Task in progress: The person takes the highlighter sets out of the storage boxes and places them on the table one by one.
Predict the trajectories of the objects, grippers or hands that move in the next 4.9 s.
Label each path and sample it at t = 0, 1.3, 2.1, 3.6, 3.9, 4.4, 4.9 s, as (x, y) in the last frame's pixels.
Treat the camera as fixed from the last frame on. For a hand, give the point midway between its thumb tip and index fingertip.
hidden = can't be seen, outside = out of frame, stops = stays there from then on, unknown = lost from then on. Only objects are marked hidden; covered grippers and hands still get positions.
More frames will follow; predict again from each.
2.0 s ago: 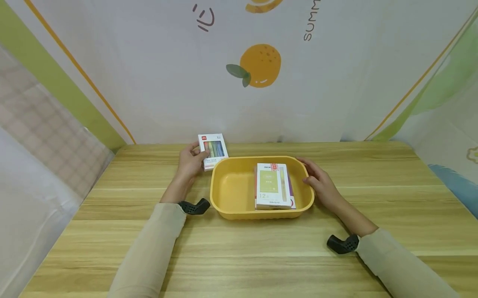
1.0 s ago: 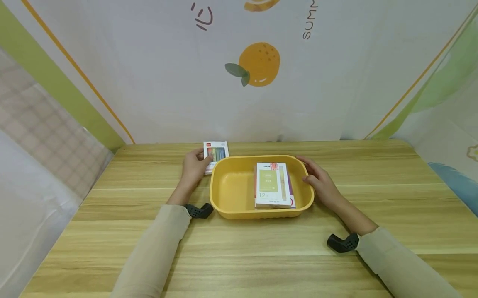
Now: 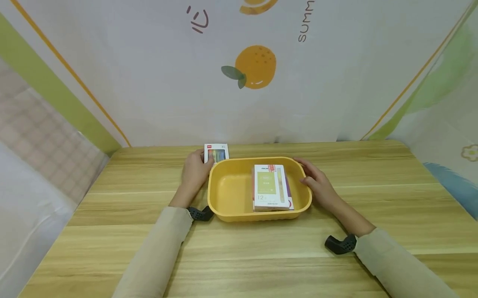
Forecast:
left hand: (206, 153) (203, 154) (196, 148) (232, 154) (238, 160) (246, 167) (251, 174)

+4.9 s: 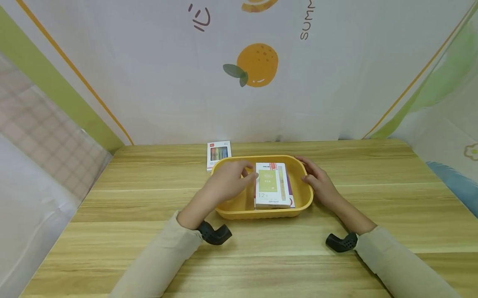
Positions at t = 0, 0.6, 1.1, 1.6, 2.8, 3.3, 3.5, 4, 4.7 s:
left hand: (253, 173) (256, 176) (257, 180) (257, 189) (256, 191) (257, 187) (256, 185) (256, 184) (254, 180)

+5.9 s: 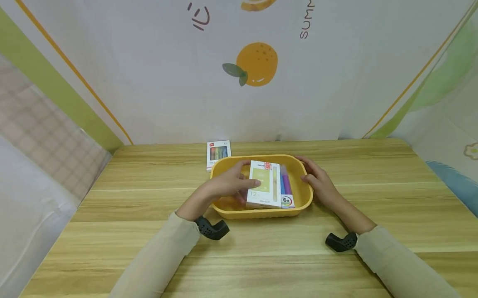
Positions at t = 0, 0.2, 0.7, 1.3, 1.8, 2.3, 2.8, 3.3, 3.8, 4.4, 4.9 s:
white and yellow-green highlighter box: (264, 184) (264, 184) (265, 183) (265, 182) (265, 182) (262, 178) (260, 176) stops
left hand: (252, 173) (252, 172) (253, 171) (253, 171) (253, 169) (250, 166) (248, 163) stops

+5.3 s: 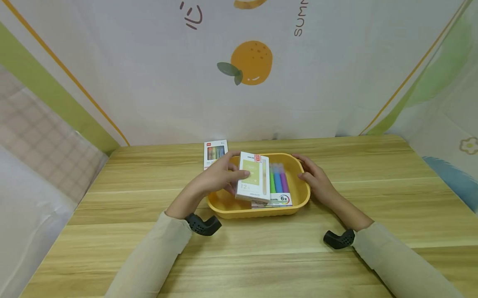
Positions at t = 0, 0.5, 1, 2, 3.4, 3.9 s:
white and yellow-green highlighter box: (254, 176) (253, 175) (251, 173) (239, 162) (212, 145) (204, 142)
left hand: (242, 162) (241, 161) (239, 159) (226, 150) (195, 133) (187, 131)

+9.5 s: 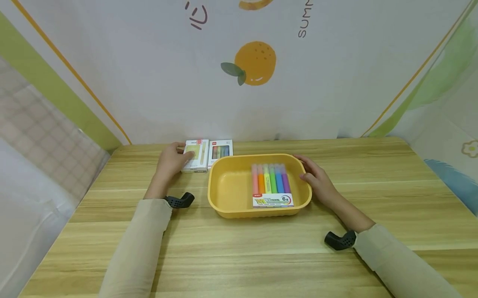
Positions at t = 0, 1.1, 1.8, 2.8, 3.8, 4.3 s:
left hand: (185, 149) (192, 138) (207, 136) (234, 151) (249, 167) (252, 174)

